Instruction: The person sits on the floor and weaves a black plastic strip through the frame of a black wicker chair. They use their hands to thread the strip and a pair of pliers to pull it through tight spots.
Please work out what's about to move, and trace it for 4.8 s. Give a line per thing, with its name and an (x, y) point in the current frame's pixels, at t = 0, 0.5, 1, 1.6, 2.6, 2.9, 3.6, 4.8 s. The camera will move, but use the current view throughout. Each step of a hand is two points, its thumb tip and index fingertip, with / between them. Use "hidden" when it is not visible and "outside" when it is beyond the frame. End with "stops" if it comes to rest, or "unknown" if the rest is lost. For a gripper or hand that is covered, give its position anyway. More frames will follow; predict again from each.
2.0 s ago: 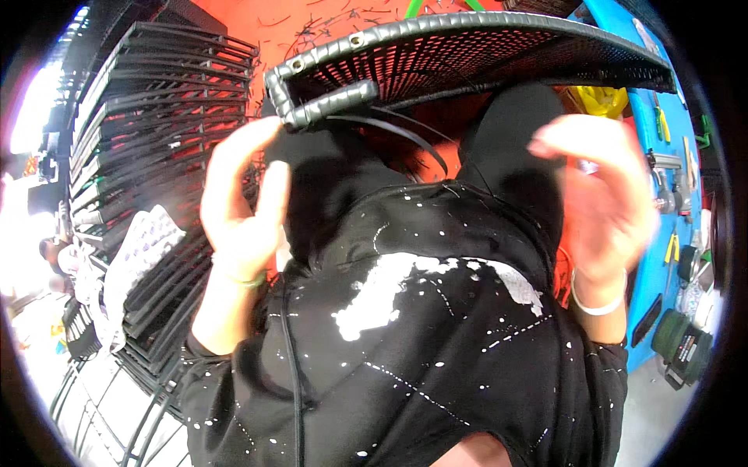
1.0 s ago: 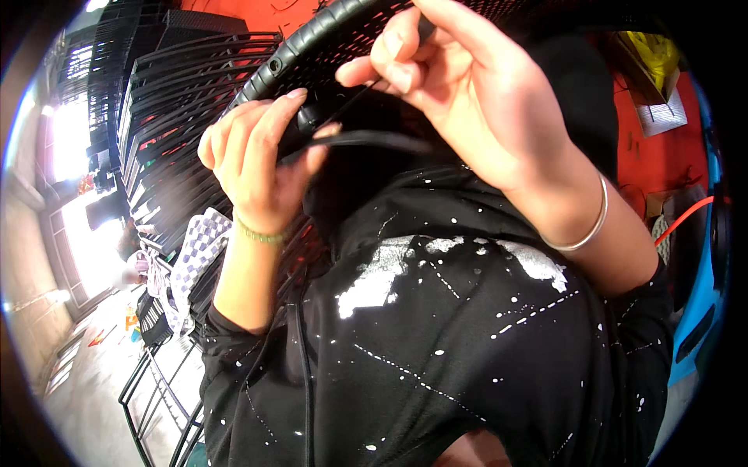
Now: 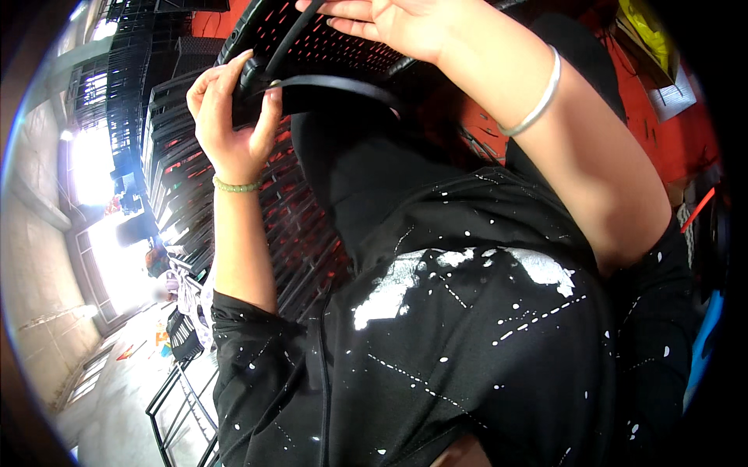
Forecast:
black wicker chair panel: (345, 49) (394, 46) (417, 34) (401, 47) (416, 44) (415, 43) (419, 42) (442, 7)
black plastic strip: (294, 33) (393, 117) (375, 106) (348, 149) (354, 157) (344, 159) (353, 145) (358, 123)
left hand: (271, 87)/(249, 55) (327, 161)/(307, 129) (331, 168)/(305, 137) (331, 171)/(305, 140) (330, 168)/(302, 139) (326, 170)/(297, 142) (331, 169)/(305, 139) (359, 168)/(347, 165)
right hand: outside (477, 14)/(423, 30) (393, 119)/(392, 132) (379, 165)/(376, 159) (383, 175)/(394, 168) (366, 184)/(380, 168) (383, 152)/(375, 141) (425, 134)/(398, 101)

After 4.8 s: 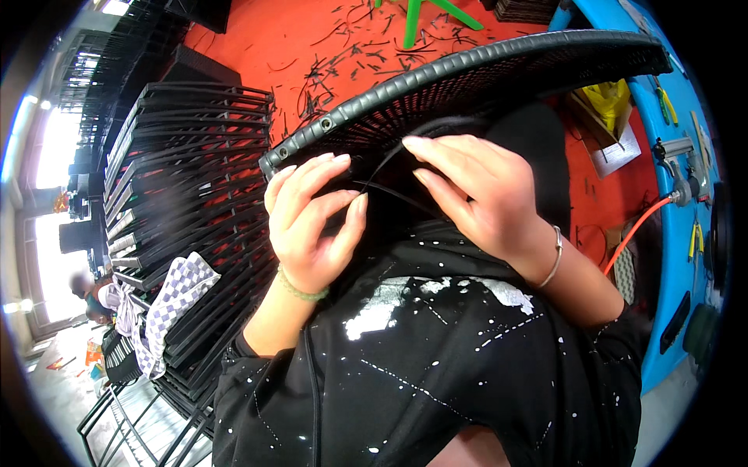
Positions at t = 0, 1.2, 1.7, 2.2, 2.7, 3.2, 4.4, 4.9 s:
black wicker chair panel: (456, 84) (452, 94) (445, 100) (443, 101) (435, 106) (433, 108) (460, 101) (444, 105)
black plastic strip: (392, 155) (379, 199) (367, 245) (390, 181) (369, 184) (362, 182) (351, 171) (332, 59)
left hand: (358, 199)/(352, 194) (346, 229)/(338, 202) (347, 249)/(348, 231) (337, 195)/(325, 156) (336, 189)/(334, 149) (338, 191)/(337, 152) (353, 140)/(330, 153) outside
right hand: (425, 176)/(416, 147) (406, 225)/(390, 214) (396, 253)/(371, 224) (404, 197)/(423, 199) (383, 200)/(403, 200) (378, 197)/(397, 195) (358, 198)/(380, 185) (353, 211)/(349, 142)

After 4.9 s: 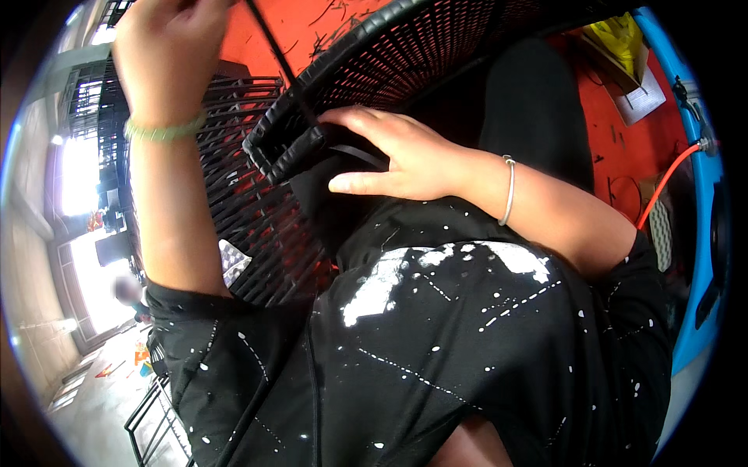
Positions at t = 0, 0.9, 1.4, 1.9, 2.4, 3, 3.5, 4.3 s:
black wicker chair panel: (403, 61) (391, 41) (376, 75) (342, 77) (301, 89) (310, 95) (400, 69) (416, 59)
black plastic strip: (275, 49) (340, 66) (224, 80) (235, 64) (214, 35) (211, 34) (292, 48) (294, 77)
left hand: outside outside (131, 48)/(155, 34) (166, 16)/(186, 14) (153, 15)/(164, 10) (156, 15)/(167, 9) (181, 44)/(213, 24) (300, 105)/(284, 67)
right hand: (338, 190)/(326, 120) (351, 90)/(318, 86) (326, 147)/(310, 124) (301, 118)/(287, 95) (260, 52)/(258, 61) (268, 59)/(265, 62) (341, 150)/(330, 143) (343, 162)/(328, 147)

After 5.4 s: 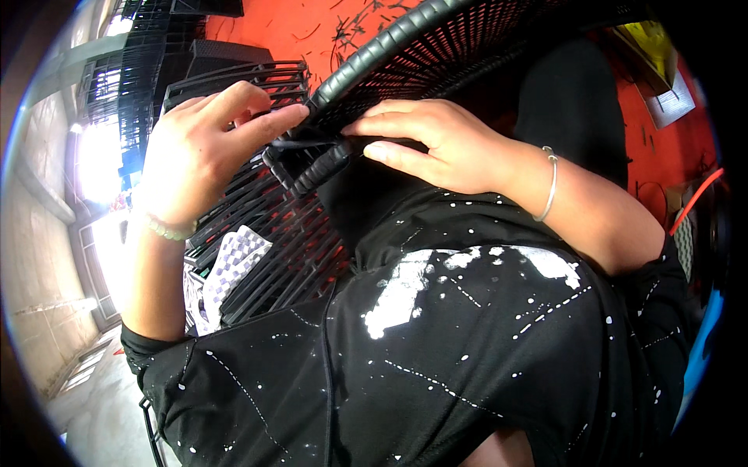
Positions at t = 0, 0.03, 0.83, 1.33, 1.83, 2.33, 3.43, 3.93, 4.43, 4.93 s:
black wicker chair panel: (450, 53) (449, 53) (452, 55) (453, 51) (466, 30) (462, 35) (450, 43) (456, 48) stops
black plastic strip: (292, 142) (291, 143) (300, 136) (302, 134) (350, 144) (363, 110) (328, 66) (335, 54) (310, 79) (251, 133)
left hand: (256, 129)/(295, 104) (256, 127)/(296, 102) (262, 145)/(298, 113) (272, 128)/(297, 105) (312, 124)/(336, 99) (327, 136)/(320, 106) (354, 174)/(324, 155) (353, 184)/(323, 166) (319, 134)/(295, 101) (182, 124)/(284, 95)
right hand: (371, 156)/(357, 136) (371, 156)/(357, 136) (372, 157)/(358, 136) (372, 159)/(358, 137) (368, 99)/(345, 114) (371, 134)/(362, 144) (349, 123)/(337, 118) (346, 129)/(325, 133) (360, 156)/(336, 153) (367, 154)/(342, 156)

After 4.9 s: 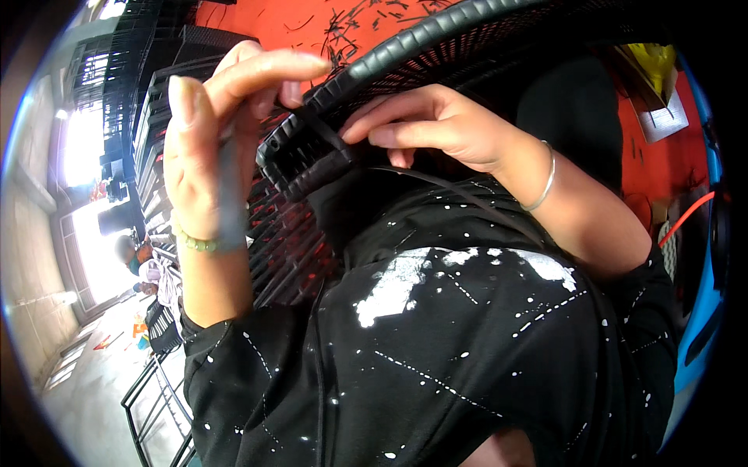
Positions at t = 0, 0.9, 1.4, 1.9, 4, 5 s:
black wicker chair panel: (473, 49) (459, 50) (449, 46) (433, 51) hidden (539, 28)
black plastic strip: (275, 99) (321, 113) (325, 115) (370, 32) (367, 47) (380, 14)
left hand: (206, 79)/(310, 67) (334, 133)/(322, 120) (341, 147)/(337, 106) (349, 74)/(330, 42) unknown
right hand: (374, 139)/(348, 140) (385, 141)/(362, 128) (374, 161)/(369, 132) (397, 89)/(386, 79) (384, 80)/(389, 72) (400, 85)/(401, 76)

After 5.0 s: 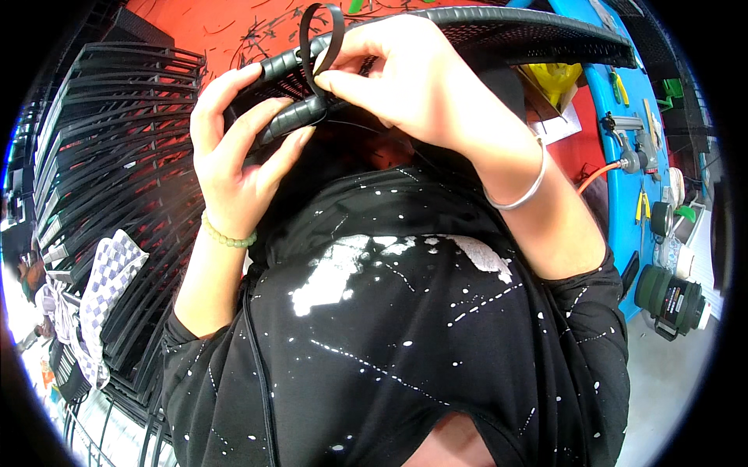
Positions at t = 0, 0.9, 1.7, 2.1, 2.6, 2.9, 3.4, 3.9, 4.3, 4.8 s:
black wicker chair panel: (467, 41) (358, 90) (303, 102) (487, 42) (465, 60) (411, 62) (398, 65) (399, 68) stops
black plastic strip: (325, 9) (287, 43) (287, 43) (287, 49) (285, 56) (273, 44) (261, 43) (274, 47) (284, 47) (273, 50)
left hand: (296, 130)/(282, 99) (305, 128)/(288, 98) (317, 140)/(301, 105) (306, 117)/(298, 85) (293, 109)/(285, 92) (281, 95)/(279, 84) (266, 107)/(271, 90) (270, 113)/(274, 101) (271, 111)/(275, 102) (269, 118)/(266, 113)
right hand: (326, 80)/(327, 72) (327, 75)/(348, 76) (337, 92)/(354, 98) (332, 97)/(342, 95) (313, 111)/(323, 108) (312, 142)/(311, 104) (298, 142)/(293, 108) (284, 157)/(283, 116) stops

